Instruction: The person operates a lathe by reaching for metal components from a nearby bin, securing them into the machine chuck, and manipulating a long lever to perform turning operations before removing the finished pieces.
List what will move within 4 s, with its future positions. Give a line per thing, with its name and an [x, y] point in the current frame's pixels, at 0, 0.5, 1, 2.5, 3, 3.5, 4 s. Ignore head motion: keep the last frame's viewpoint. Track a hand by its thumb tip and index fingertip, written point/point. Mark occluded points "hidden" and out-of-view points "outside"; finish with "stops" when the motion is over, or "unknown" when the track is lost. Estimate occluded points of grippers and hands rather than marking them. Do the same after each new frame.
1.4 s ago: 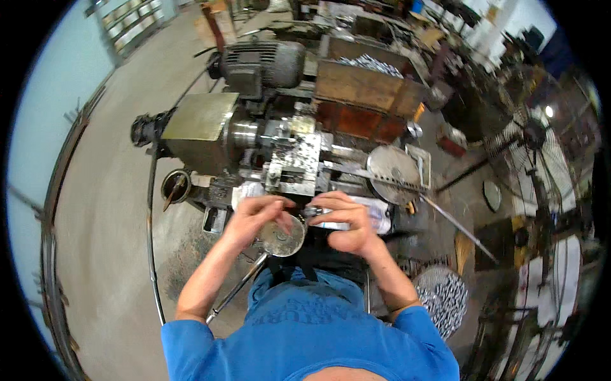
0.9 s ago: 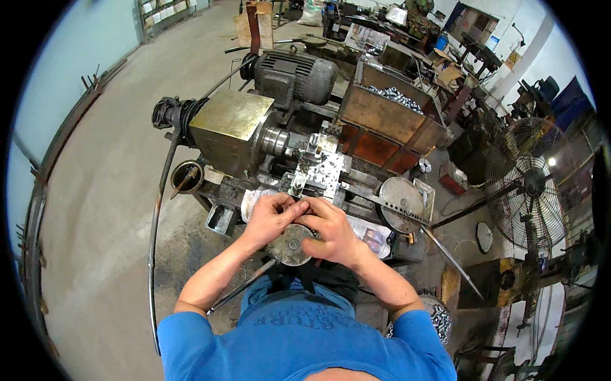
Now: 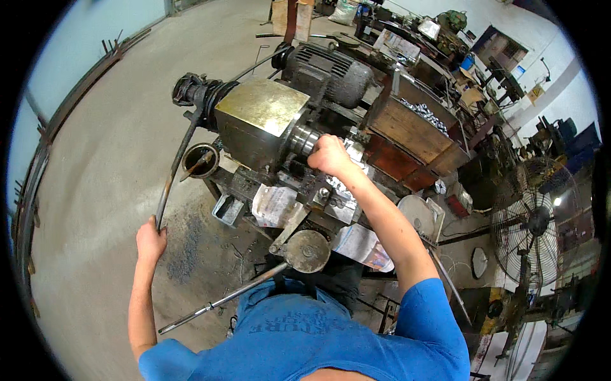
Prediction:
small metal workpiece: hidden hidden [317, 149] [317, 149] [317, 149] [354, 135] [394, 120]
long dark chuck lever: [160, 210] [130, 179] [132, 189] [132, 189] [132, 189] [141, 184] [159, 186]
lathe tool carriage: [342, 186] [342, 186] [341, 179] [323, 177] [345, 176] stops
left hand: [163, 231]/[156, 222] [125, 189]/[123, 182] [212, 207]/[214, 203] [222, 208]/[211, 203] [220, 219]/[215, 210] [148, 193]/[136, 187] [171, 200]/[169, 198]
right hand: [315, 160]/[322, 155] [322, 157]/[323, 153] [427, 247]/[431, 240] [441, 282]/[450, 275] [419, 232]/[425, 217] [313, 167]/[313, 160] [392, 139]/[396, 128]

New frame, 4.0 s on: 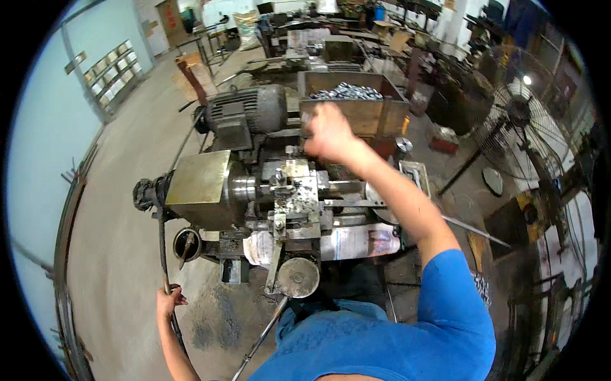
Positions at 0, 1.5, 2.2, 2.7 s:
long dark chuck lever: [166, 281] [151, 273] stops
left hand: [179, 288]/[178, 287] [160, 280]/[160, 278] [159, 280]/[161, 280] [163, 282]/[164, 281]
right hand: [313, 143]/[312, 130] [441, 295]/[444, 296] [442, 290]/[444, 290] [440, 289]/[441, 290]

